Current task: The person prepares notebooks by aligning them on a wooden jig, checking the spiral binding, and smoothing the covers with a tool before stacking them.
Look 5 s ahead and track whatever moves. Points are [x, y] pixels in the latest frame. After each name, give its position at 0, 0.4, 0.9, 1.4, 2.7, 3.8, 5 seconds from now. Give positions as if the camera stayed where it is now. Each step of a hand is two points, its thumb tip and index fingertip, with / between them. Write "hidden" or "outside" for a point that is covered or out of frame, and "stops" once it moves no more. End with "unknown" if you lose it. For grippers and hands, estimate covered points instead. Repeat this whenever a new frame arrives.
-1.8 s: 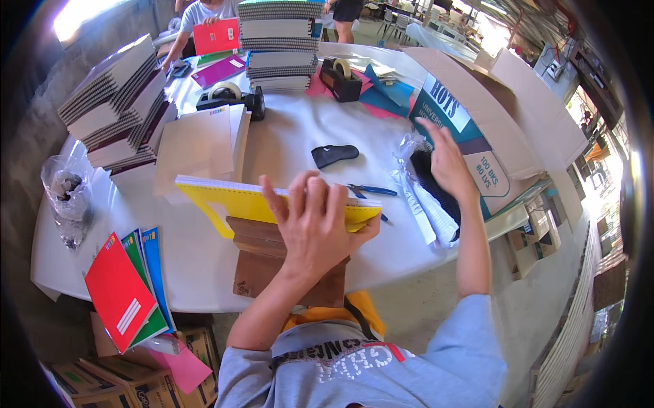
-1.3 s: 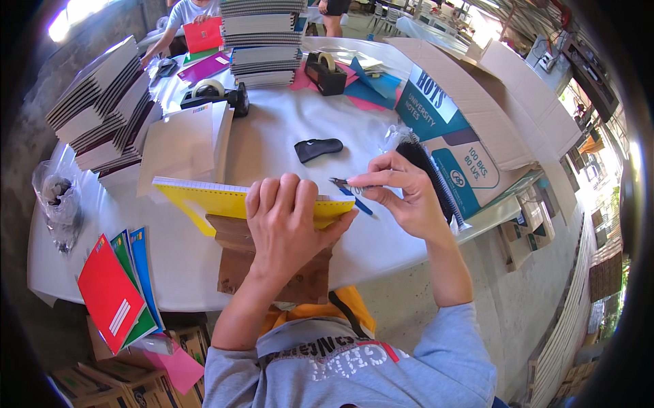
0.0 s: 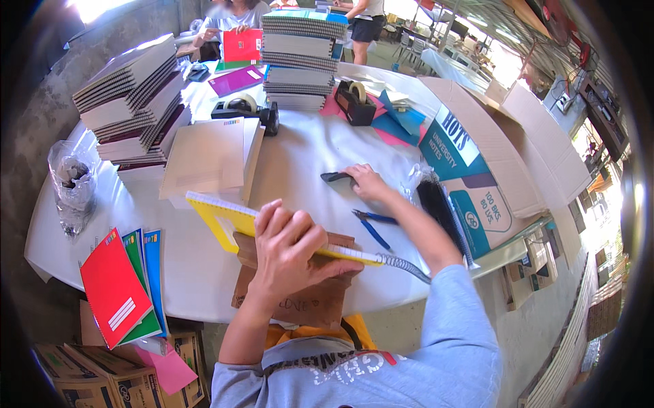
yellow notebook: [268, 231] [268, 230] [272, 236] [269, 227] [295, 232] [300, 238] [276, 235]
black rubber smoothing tool: [337, 176] [418, 238] [433, 252] [412, 264] [395, 208] [347, 224] [215, 200]
black spiral coil: [402, 264] [412, 261] [405, 260] hidden [381, 227] [339, 236] [286, 221]
left hand: [352, 262]/[319, 242] [362, 257]/[321, 243] [358, 261]/[317, 250] [356, 250]/[318, 234] [312, 221]/[269, 187] [281, 227]/[244, 207] [252, 221]/[197, 197]
right hand: [352, 193]/[339, 179] [413, 245]/[399, 239] [430, 258]/[420, 252] [414, 258]/[393, 249] [382, 207]/[374, 200] [313, 218]/[311, 217] [242, 201]/[221, 192]

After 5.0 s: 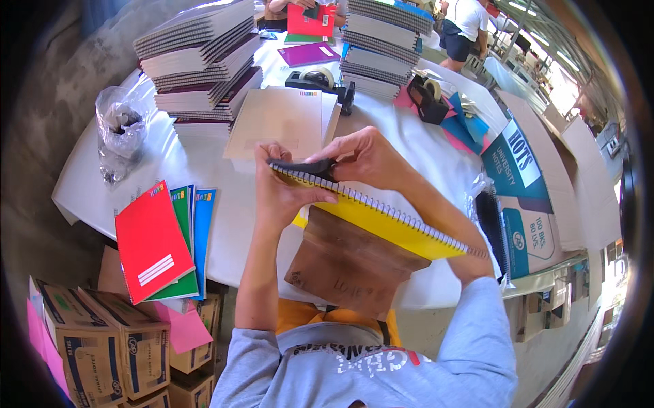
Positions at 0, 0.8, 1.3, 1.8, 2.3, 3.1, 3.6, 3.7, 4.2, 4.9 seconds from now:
yellow notebook: [363, 216] [365, 135] [350, 207] [354, 207] [302, 169] [156, 235] [183, 235] [185, 232] [176, 224] [176, 224]
white notebook: [276, 122] [276, 122] [276, 122] [276, 122] [276, 122] [276, 122] [276, 122] [276, 122] [283, 122] [300, 124]
black rubber smoothing tool: [305, 167] [420, 177] [420, 177] [420, 177] [420, 177] [411, 174] hidden hidden hidden hidden
blue-handled cutting pliers: hidden [433, 219] [432, 304] [420, 307] [448, 294] [443, 251] stops
black spiral coil: [376, 204] [401, 160] [410, 227] [414, 226] [278, 141] [123, 242] [144, 225] [146, 222] stops
stack of red, green and blue notebooks: [159, 243] [159, 243] [159, 243] [159, 243] [159, 243] [159, 243] [152, 259] [157, 261] [159, 276] [159, 276]
left hand: [342, 197]/[285, 160] [362, 187]/[339, 172] [373, 269]/[396, 252] [366, 273]/[400, 250] [212, 217]/[191, 204] [136, 251]/[124, 255] [150, 244]/[136, 233] [150, 237]/[134, 224] [242, 137]/[224, 137] [277, 148]/[252, 130]
right hand: [333, 174]/[314, 160] [429, 225]/[437, 208] [403, 313]/[419, 287] [392, 308]/[403, 281] [462, 282]/[453, 259] [416, 177]/[416, 162] [334, 124]/[334, 133] [328, 126]/[331, 134] [326, 119]/[326, 131] [335, 132]/[333, 132]

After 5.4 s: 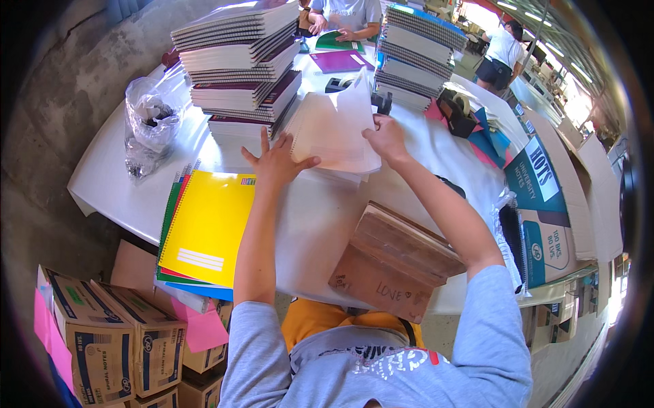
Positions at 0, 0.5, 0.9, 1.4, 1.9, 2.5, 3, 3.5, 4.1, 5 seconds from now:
white notebook: [332, 131] [328, 128] [336, 127] [391, 130] [396, 256] [426, 211] [426, 158] [385, 212] [418, 214] [415, 215]
left hand: [319, 163]/[288, 136] [318, 162]/[285, 134] [318, 160]/[286, 133] [335, 170]/[332, 151] [349, 262]/[344, 239] [339, 238]/[330, 208] [350, 197]/[336, 176] [332, 229]/[326, 208] [483, 254]/[478, 223] [484, 255]/[470, 236]
right hand: [364, 131]/[367, 125] [362, 136]/[367, 125] [362, 131]/[358, 119] [431, 181]/[514, 151] [439, 288]/[460, 260] [474, 272]/[481, 251] [488, 216]/[491, 204] [512, 213]/[515, 210] [534, 205]/[532, 184] [496, 245]/[490, 236]

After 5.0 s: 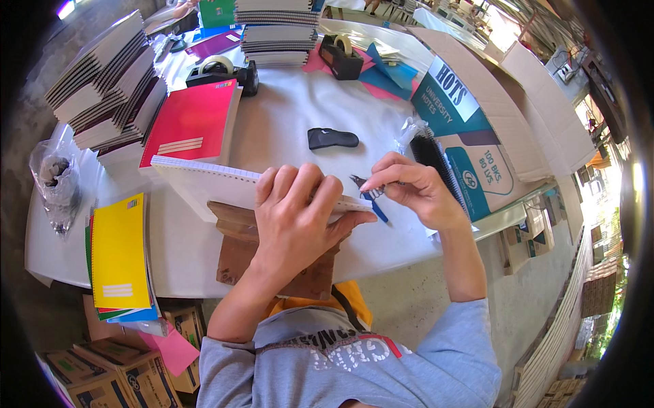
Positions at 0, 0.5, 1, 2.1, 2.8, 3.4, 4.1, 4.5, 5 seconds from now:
white notebook: [245, 192] [246, 188] [247, 196] [233, 198] [237, 205] [237, 196] [225, 191] [263, 191] [264, 193]
black rubber smoothing tool: [333, 139] [333, 139] [333, 139] [409, 179] [408, 213] [407, 210] [384, 203] [386, 149] [309, 157]
black spiral coil: [376, 192] [387, 201] [395, 202] [393, 207] [389, 235] [375, 212] [391, 223] [376, 190] [349, 186]
left hand: [365, 212]/[331, 195] [368, 212]/[328, 188] [329, 214]/[307, 186] [346, 213]/[306, 202] [353, 223]/[305, 211] [354, 212]/[315, 206] [354, 214]/[297, 140] [300, 183]/[238, 150] [281, 179]/[227, 155]
right hand: [383, 195]/[366, 187] [393, 215]/[373, 195] [384, 184]/[367, 182] [380, 190]/[375, 196] [416, 224]/[392, 218] [387, 203]/[378, 205] [370, 201]/[353, 193] [350, 154]/[337, 139] [315, 140]/[301, 125]

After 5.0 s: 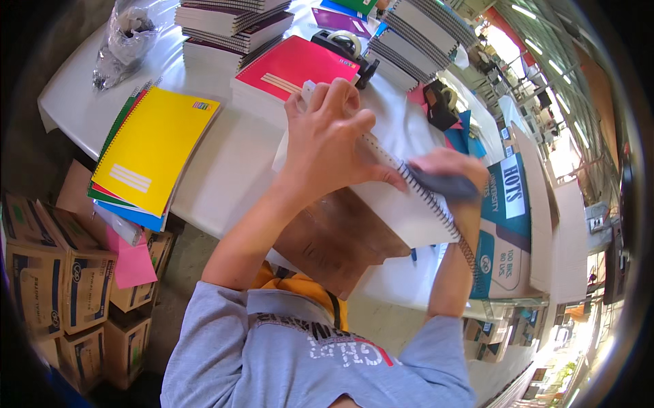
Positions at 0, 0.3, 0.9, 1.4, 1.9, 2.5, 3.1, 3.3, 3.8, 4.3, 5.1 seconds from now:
white notebook: [373, 184] [376, 186] [373, 186] [371, 176] [369, 174] [370, 25] [326, 172] [332, 172] [303, 123] [147, 152] [147, 145]
pink notebook: [294, 67] [294, 67] [294, 67] [294, 67] [294, 67] [294, 67] [294, 67] [294, 67] [294, 67] [294, 67] [314, 79]
black rubber smoothing tool: [441, 184] [403, 142] [387, 134] [352, 102] [343, 93] [423, 182] stops
blue-handled cutting pliers: [414, 252] [414, 252] [414, 252] [414, 252] [414, 252] [411, 224] [372, 286] [373, 283] [409, 271] [415, 222] hidden
black spiral coil: [445, 219] [435, 200] [419, 187] [404, 162] [398, 162] outside [388, 212] [391, 214] [305, 82] [114, 126] [115, 127]
left hand: [394, 182]/[362, 131] [391, 183]/[364, 131] [368, 155]/[333, 96] [358, 150]/[324, 85] [345, 131]/[316, 84] outside [342, 250]/[379, 239] [345, 250]/[383, 239] [224, 147]/[209, 124] [97, 169]/[91, 158] [274, 89]/[258, 82]
right hand: [440, 171]/[439, 154] [409, 156]/[402, 138] [393, 139]/[384, 124] [376, 118]/[365, 98] [364, 107]/[351, 87] [401, 232]/[426, 213] [363, 297]/[384, 271] [362, 296]/[384, 269] [408, 285]/[409, 258] [412, 218]/[422, 206] [347, 86]/[338, 93]

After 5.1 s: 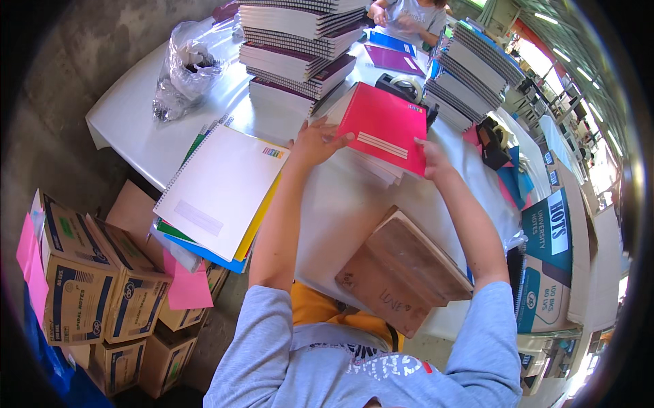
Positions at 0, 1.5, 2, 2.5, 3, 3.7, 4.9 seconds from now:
pink notebook: [383, 128] [423, 100] [420, 272] [403, 272] [470, 188] [452, 241] [422, 227]
left hand: [349, 140]/[330, 129] [345, 117]/[325, 110] [362, 246]/[365, 231] [342, 259]/[342, 235] [377, 204]/[374, 186] [416, 224]/[405, 185] [488, 289]/[485, 264]
right hand: [411, 132]/[403, 138] [439, 134]/[482, 111] [464, 300]/[497, 269] [432, 308]/[445, 291] [500, 253]/[511, 232] [505, 264]/[508, 263] [511, 279]/[514, 269]

